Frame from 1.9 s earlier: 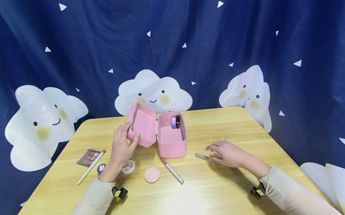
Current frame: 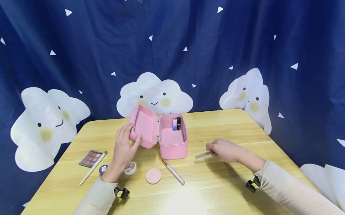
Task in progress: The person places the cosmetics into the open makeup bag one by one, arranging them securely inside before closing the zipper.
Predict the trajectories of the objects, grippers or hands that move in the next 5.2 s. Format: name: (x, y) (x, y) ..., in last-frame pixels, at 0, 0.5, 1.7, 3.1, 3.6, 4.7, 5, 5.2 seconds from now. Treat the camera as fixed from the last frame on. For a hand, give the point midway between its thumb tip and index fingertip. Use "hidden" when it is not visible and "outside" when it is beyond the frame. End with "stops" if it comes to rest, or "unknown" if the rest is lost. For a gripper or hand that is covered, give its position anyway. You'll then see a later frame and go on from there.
slim taupe eyebrow pencil: (205, 154) (203, 146) (185, 132) (175, 134) (174, 138) (182, 137) stops
right hand: (209, 155) (208, 147) (187, 128) (176, 132) (178, 135) (175, 135) (176, 134) (179, 134)

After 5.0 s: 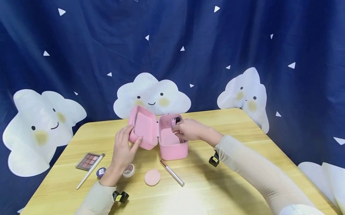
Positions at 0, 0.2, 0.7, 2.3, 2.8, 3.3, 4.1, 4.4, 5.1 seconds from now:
silver cosmetic pen with rose-gold end: (172, 173) (172, 173) (172, 173) (172, 173) (172, 172) (171, 170) (175, 168) (177, 159) (180, 140)
right hand: (174, 135) (177, 135) (179, 143) (169, 168) (169, 171) (171, 173) (176, 171) (179, 161) (182, 138)

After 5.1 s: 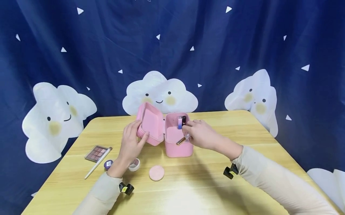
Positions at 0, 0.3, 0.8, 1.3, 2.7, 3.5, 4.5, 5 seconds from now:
silver cosmetic pen with rose-gold end: (187, 137) (184, 134) (182, 131) (179, 132) hidden hidden (185, 134) (185, 134)
right hand: (189, 136) (185, 132) (182, 129) (180, 131) (178, 137) (184, 137) (179, 130) (184, 133)

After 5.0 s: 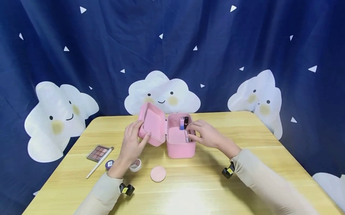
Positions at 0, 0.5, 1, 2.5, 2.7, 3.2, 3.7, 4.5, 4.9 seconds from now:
white-handled makeup brush: (100, 162) (100, 162) (100, 162) (100, 162) (103, 160) (106, 162) (105, 163) (101, 152) (100, 143)
left hand: (145, 127) (143, 128) (137, 132) (105, 157) (104, 158) (104, 163) (103, 162) (101, 154) (101, 144)
right hand: (186, 134) (190, 141) (191, 143) stops

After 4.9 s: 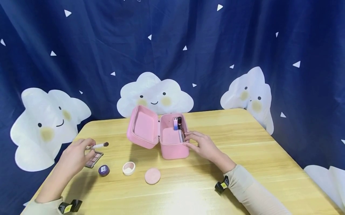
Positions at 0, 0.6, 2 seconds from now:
white-handled makeup brush: (89, 148) (107, 134) (158, 124)
left hand: (91, 149) (107, 136) (157, 125)

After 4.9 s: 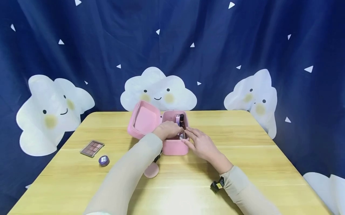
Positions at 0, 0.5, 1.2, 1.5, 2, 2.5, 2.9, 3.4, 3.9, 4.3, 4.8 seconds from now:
round pink powder puff: (151, 170) (151, 170) (151, 170) (151, 170) (151, 170) (151, 170) (151, 170) (151, 170) (154, 171) (156, 170) (161, 163)
left hand: (179, 133) (183, 134) (179, 137) (178, 134) (177, 130) (175, 141) (168, 155) (161, 169) (159, 173) (159, 172) (165, 165)

